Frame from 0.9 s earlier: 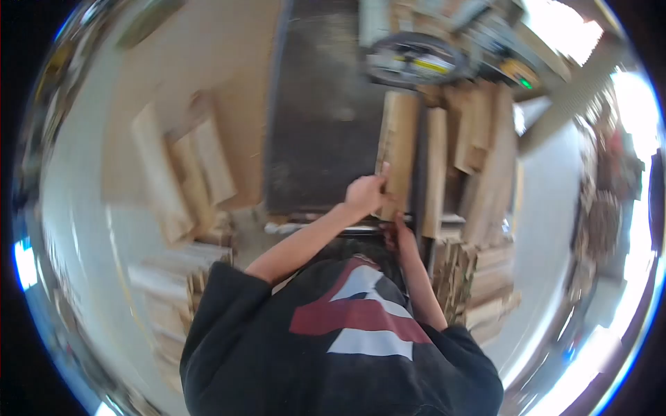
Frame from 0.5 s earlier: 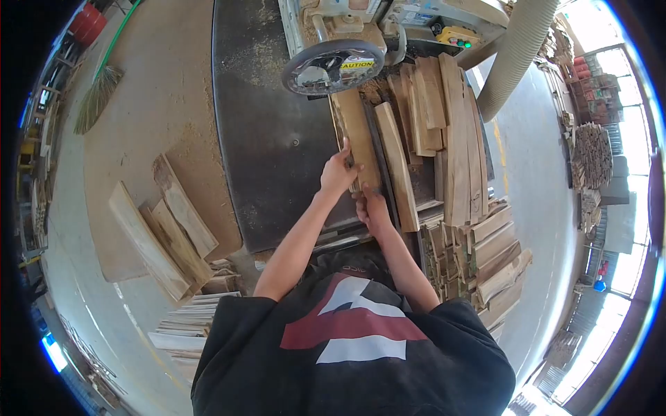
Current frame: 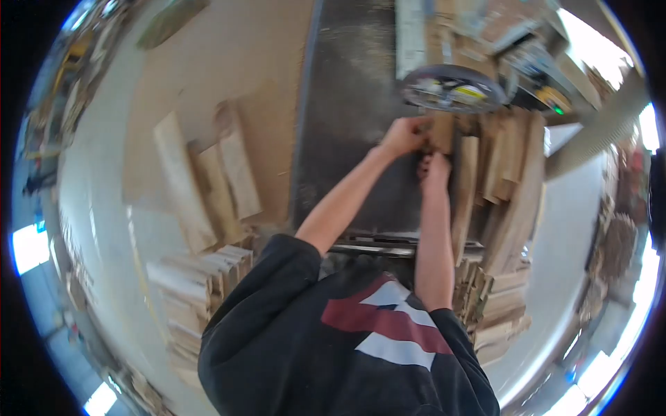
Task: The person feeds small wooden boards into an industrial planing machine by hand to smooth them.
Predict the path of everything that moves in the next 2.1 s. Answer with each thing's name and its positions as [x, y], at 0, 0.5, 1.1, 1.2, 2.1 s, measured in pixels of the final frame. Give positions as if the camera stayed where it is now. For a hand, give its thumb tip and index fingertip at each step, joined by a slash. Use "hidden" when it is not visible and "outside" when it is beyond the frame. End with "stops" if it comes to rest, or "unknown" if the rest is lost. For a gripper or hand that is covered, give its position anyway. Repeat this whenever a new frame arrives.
pale wooden board with dark brown end: [237, 161] [237, 161] [293, 82] [321, 69] [356, 72]
left hand: [429, 136]/[428, 121] [255, 189]/[237, 177] [323, 131]/[306, 108] [345, 116]/[333, 93] [375, 135]/[371, 108]
right hand: [439, 145]/[428, 154] [426, 116]/[414, 121] [418, 169]/[412, 168] stops

